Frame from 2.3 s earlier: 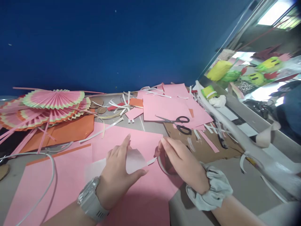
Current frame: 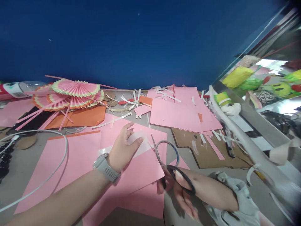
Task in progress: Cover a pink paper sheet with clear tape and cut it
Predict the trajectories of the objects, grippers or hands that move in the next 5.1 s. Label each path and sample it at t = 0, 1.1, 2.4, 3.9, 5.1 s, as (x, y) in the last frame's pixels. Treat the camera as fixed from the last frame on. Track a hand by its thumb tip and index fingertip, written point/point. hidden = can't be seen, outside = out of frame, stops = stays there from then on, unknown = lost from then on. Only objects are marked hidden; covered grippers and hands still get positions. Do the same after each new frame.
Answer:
black-handled scissors: (168, 168) (162, 163) (161, 162) (160, 163) hidden
left hand: (141, 136)/(135, 123) (140, 139)/(133, 125) (143, 141)/(133, 124) (147, 148)/(134, 124) (146, 149)/(134, 126)
right hand: (171, 168)/(160, 187) (164, 168)/(158, 175) (161, 167)/(159, 179) (160, 170)/(158, 178) unknown

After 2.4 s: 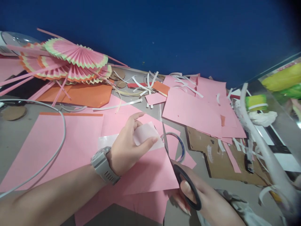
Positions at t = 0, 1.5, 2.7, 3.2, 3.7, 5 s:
left hand: (155, 137)/(144, 114) (159, 146)/(145, 113) (157, 146)/(145, 116) (158, 146)/(145, 116) (158, 143)/(146, 116) (153, 139)/(146, 116)

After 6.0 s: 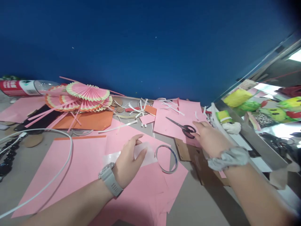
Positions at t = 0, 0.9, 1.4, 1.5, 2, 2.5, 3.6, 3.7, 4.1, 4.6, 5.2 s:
pink sheet with translucent white strip: (134, 175) (133, 169) (133, 169) (133, 169) (133, 169) (133, 169) (149, 173) (158, 160) (160, 161) (158, 179) (159, 177)
black-handled scissors: (183, 128) (185, 127) (185, 127) (185, 127) (185, 127) (185, 127) (185, 127) (185, 127) (185, 127) (185, 127) (189, 134)
thin tape roll: (166, 159) (170, 155) (165, 164) (166, 166) (166, 162) (192, 139) (191, 133) stops
left hand: (143, 149)/(142, 136) (170, 182)/(162, 158) (164, 174)/(162, 177) (165, 175)/(163, 179) (163, 176)/(163, 177) (169, 196)/(177, 194) (160, 184)/(171, 179) (146, 155)/(146, 139) (142, 141)/(141, 148) (149, 147)/(143, 156) (148, 147)/(144, 156)
right hand: (190, 129)/(188, 129) (175, 167)/(166, 161) (181, 156)/(176, 166) (181, 152)/(179, 165) (174, 162)/(170, 168) (201, 144)/(193, 149) (169, 149)/(170, 154) (179, 144)/(180, 148) (196, 138)/(194, 146) (200, 127)/(197, 126) (194, 127)/(193, 131)

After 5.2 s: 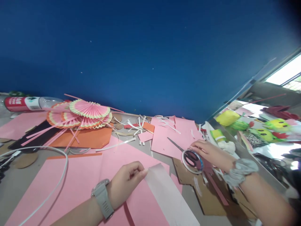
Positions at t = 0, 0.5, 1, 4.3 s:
pink sheet with translucent white strip: (158, 206) (156, 207) (157, 202) (147, 147)
black-handled scissors: (186, 154) (184, 138) hidden (183, 156)
left hand: (146, 169)/(142, 179) (146, 170)/(141, 178) (146, 167)/(140, 176) (165, 173)/(166, 193)
right hand: (191, 147)/(190, 150) (180, 127)/(179, 126) (169, 171)/(171, 170) (178, 165)/(167, 161)

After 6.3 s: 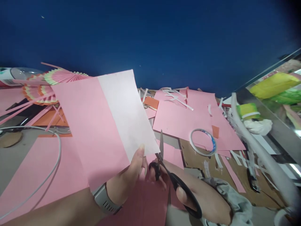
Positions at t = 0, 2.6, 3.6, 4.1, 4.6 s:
black-handled scissors: hidden (168, 175) (165, 171) (163, 167) (162, 165)

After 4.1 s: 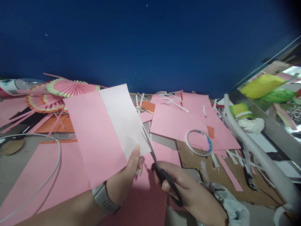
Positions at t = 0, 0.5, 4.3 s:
pink sheet with translucent white strip: (108, 132) (108, 131) (106, 125)
black-handled scissors: (159, 167) (158, 165) (148, 153)
left hand: (137, 144)/(137, 175) (140, 142)/(138, 174) (140, 147)/(135, 165)
right hand: (158, 179)/(163, 187) (154, 175)/(163, 183) (144, 160)/(136, 166)

